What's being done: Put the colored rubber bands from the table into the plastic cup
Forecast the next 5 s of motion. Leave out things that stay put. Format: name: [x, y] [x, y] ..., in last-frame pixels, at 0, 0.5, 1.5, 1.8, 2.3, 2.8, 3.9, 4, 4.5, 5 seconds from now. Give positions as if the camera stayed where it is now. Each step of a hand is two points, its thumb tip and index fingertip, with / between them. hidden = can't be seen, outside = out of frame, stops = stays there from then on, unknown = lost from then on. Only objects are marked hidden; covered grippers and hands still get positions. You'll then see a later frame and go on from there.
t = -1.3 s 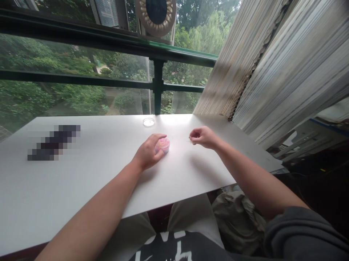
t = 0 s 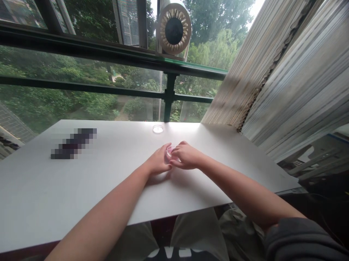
right hand: [170, 163]/[176, 163] [175, 161]/[173, 156] [180, 165]/[172, 152] [185, 163]/[180, 155] [196, 151]/[189, 147] [195, 158]/[184, 152] [197, 167]/[196, 170] [192, 165]/[190, 167] [195, 175]/[192, 177] [196, 158]/[194, 160]

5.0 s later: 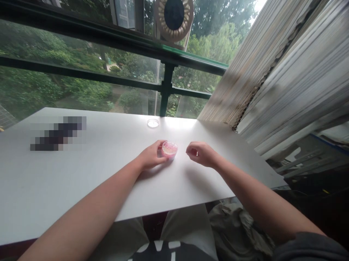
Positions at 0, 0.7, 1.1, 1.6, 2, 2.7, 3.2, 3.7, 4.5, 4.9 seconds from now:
right hand: [191, 154]/[188, 156] [179, 145]/[174, 149] [182, 146]/[175, 150] [182, 150]/[176, 152] [185, 152]/[179, 152] [185, 154]/[182, 156] [178, 155]/[175, 158] [173, 144]/[170, 146] [184, 152]/[172, 148] [184, 149]/[178, 145]

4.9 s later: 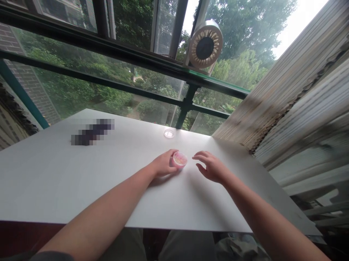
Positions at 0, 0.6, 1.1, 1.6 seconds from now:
small plastic cup with pink contents: [179, 160] [167, 152] [169, 153] [170, 152]
clear round plastic lid: [169, 134] [167, 133] [170, 136] [175, 143]
left hand: [178, 170]/[179, 152] [168, 158]/[167, 145] [169, 161]/[168, 148] [171, 159]/[169, 146]
right hand: [198, 165]/[192, 160] [165, 140]/[168, 128] [172, 135]/[172, 133] [179, 145]/[182, 146]

